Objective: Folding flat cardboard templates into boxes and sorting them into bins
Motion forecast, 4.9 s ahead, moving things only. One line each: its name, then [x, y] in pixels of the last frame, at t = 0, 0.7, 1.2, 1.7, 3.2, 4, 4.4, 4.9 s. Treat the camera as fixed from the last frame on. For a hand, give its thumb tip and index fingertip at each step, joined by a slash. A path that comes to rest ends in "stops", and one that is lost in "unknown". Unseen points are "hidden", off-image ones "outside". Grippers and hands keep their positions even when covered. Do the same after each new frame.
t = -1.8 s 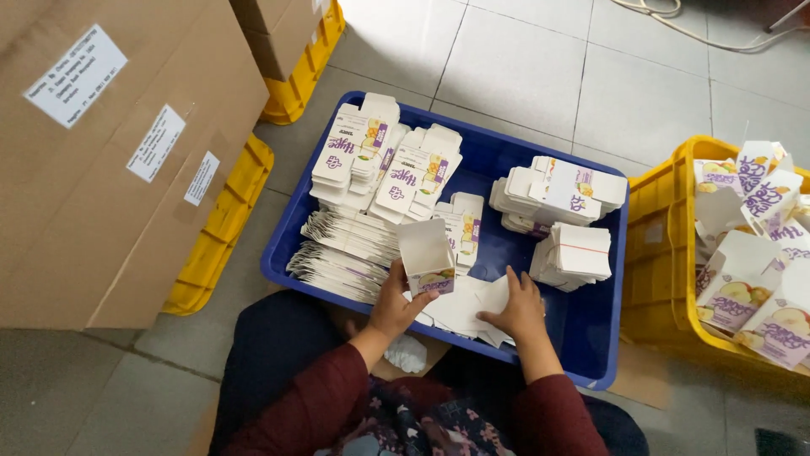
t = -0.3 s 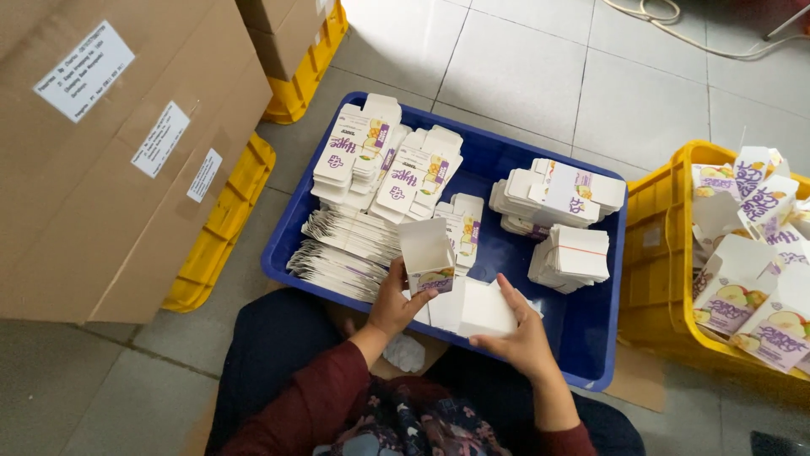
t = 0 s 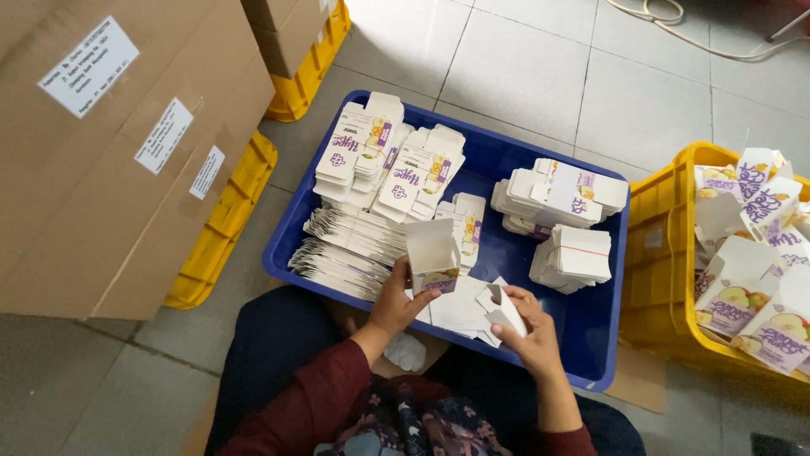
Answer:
white and purple printed carton: [433, 257] [454, 293] [449, 298] [456, 299] [445, 293] [438, 297] [428, 295] [427, 291]
white cardboard insert: [504, 310] [506, 312] [480, 301] [483, 302] hidden hidden hidden hidden
left hand: [436, 293]/[421, 259] [447, 317]/[440, 280] [446, 319]/[443, 282] [448, 325]/[446, 283] [430, 284]/[441, 263] [430, 274]/[441, 265] [423, 267]/[434, 271] [420, 262]/[430, 271]
right hand: [493, 331]/[495, 304] [502, 330]/[511, 296] [495, 323]/[479, 282] [491, 318]/[469, 288] [467, 299]/[467, 304] [469, 297]/[472, 303] [450, 316]/[458, 323] [447, 315]/[446, 316]

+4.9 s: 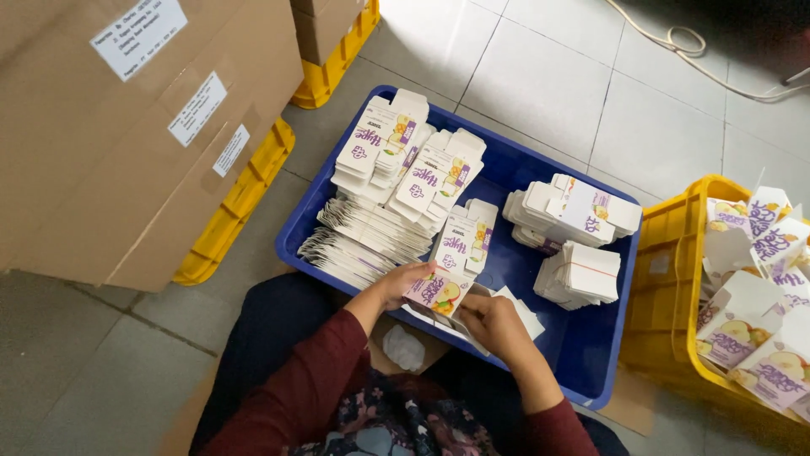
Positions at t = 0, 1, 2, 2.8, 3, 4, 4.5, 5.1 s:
white and purple printed carton: [439, 291] [435, 281] [461, 313] [467, 314] [468, 312] [791, 311] hidden hidden
left hand: [433, 263]/[442, 272] [426, 248]/[435, 269] [437, 268]/[462, 277] [440, 269]/[472, 270] [440, 269]/[471, 272] [446, 289]/[437, 247] [438, 282]/[433, 254] [435, 279]/[428, 254]
right hand: [460, 318]/[458, 319] [465, 294]/[458, 288] [479, 333]/[483, 314] [486, 355]/[491, 342] [489, 347]/[485, 333] [739, 325]/[790, 338] unknown

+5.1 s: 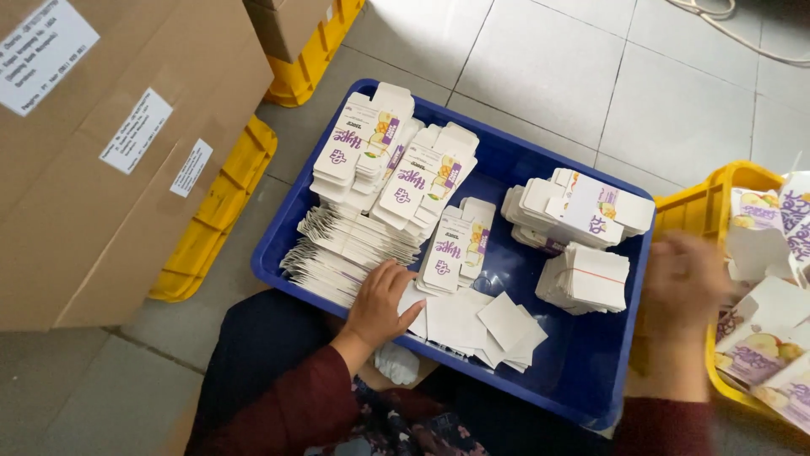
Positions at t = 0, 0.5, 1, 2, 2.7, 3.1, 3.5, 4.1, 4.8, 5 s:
white and purple printed carton: [457, 246] [457, 247] [458, 248] [476, 315] [466, 378] [467, 405] [472, 410] [479, 431] [465, 445] [464, 445]
left hand: [424, 302]/[415, 275] [426, 303]/[417, 277] [424, 305]/[416, 280] [432, 341]/[445, 300] [468, 373]/[444, 299] [469, 405]/[468, 364] [471, 417]/[477, 367] [476, 448]/[484, 390] [471, 451]/[473, 380] [470, 446]/[479, 373]
right hand: [661, 236]/[667, 240] [453, 267]/[483, 267] [459, 263]/[493, 249] [503, 339]/[502, 313] [469, 389]/[512, 332] [481, 404]/[487, 373] [512, 375]/[518, 332] [523, 401]/[525, 369] [508, 427]/[499, 398] [506, 422]/[497, 395]

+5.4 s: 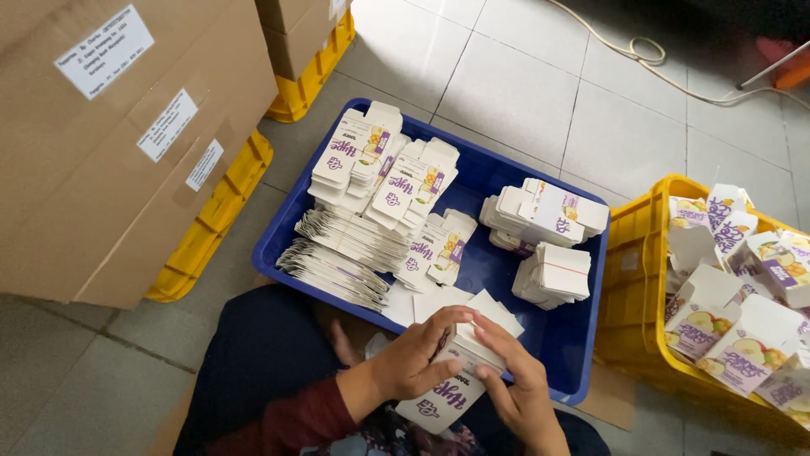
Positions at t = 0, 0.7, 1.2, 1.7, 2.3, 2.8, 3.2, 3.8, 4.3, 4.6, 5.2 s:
white and purple printed carton: [456, 375] [459, 378] [457, 379] [462, 376] [463, 372] [450, 366] [481, 304] [428, 272] stops
white cardboard insert: hidden hidden hidden hidden hidden hidden hidden [440, 310] [457, 299] [474, 302] [478, 315]
left hand: [458, 366]/[470, 314] [465, 365]/[474, 330] [464, 362]/[472, 325] [470, 363]/[476, 312] [466, 350]/[473, 308] [441, 315]/[441, 293] [463, 340]/[462, 282] [422, 291]/[405, 257] stops
right hand: [473, 371]/[470, 335] [476, 369]/[495, 349] [479, 362]/[489, 362] [476, 369]/[489, 342] [481, 370]/[482, 333] [465, 370]/[461, 340] [488, 337]/[494, 300] [435, 328]/[458, 292] [461, 304]/[469, 302] [484, 299]/[482, 274] [501, 272]/[468, 286]

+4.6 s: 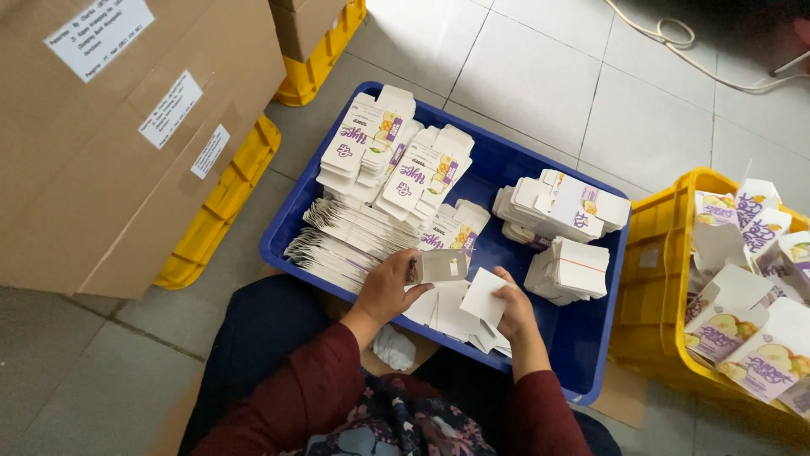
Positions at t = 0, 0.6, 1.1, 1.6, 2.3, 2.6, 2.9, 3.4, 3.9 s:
white and purple printed carton: [440, 266] [441, 265] [444, 265] [443, 267] [445, 278] [444, 277] [441, 273] [437, 274] [423, 282]
white cardboard insert: [485, 296] [487, 309] [462, 334] [482, 351] [495, 302] [468, 285] [457, 282] hidden hidden
left hand: [431, 287]/[417, 253] [431, 286]/[418, 253] [431, 287]/[420, 252] [430, 285]/[419, 250] [424, 289]/[429, 258] [429, 293]/[431, 258] [433, 294]/[432, 257] [435, 298]/[418, 236] [420, 270]/[423, 245]
right hand: [495, 293]/[493, 267] [513, 267]/[478, 279] [462, 334]/[459, 330] [479, 366]/[472, 343] [486, 320]/[497, 286] [475, 303]/[469, 274] [469, 302]/[454, 276] [459, 299]/[456, 279] [444, 304]/[444, 296]

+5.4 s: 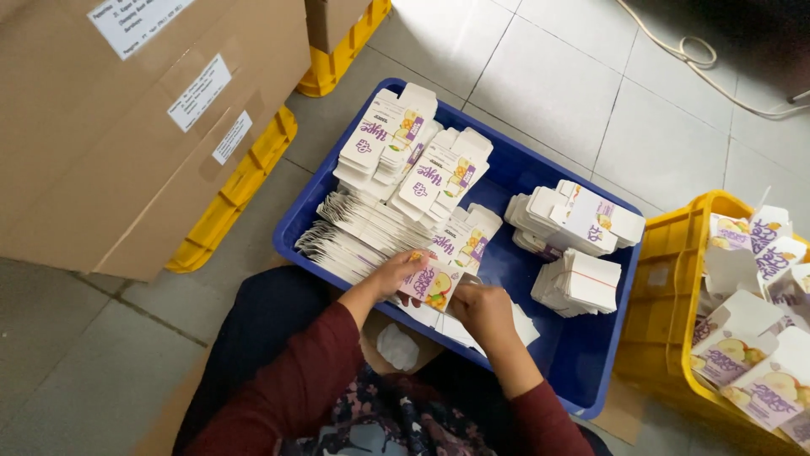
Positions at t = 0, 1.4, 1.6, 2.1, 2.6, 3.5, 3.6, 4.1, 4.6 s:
white and purple printed carton: [433, 284] [734, 323] [770, 347] [786, 354] [799, 331] [794, 318] stops
white and purple printed carton: [464, 238] [464, 238] [464, 238] [464, 238] [464, 238] [457, 236] [456, 238] [481, 278] [468, 280]
left hand: [423, 256]/[432, 254] [440, 288]/[430, 253] [442, 292]/[432, 266] [440, 292]/[429, 272] [439, 287]/[429, 271] [437, 286]/[426, 272] [437, 286]/[425, 273] [449, 291]/[446, 254] [461, 292]/[451, 241]
right hand: [457, 293]/[459, 305] [688, 328]/[739, 336] [743, 363]/[763, 385] [774, 365]/outside [795, 351]/outside [450, 247]/[478, 256] [453, 254]/[475, 260] [484, 286]/[491, 275] [457, 303]/[479, 270]

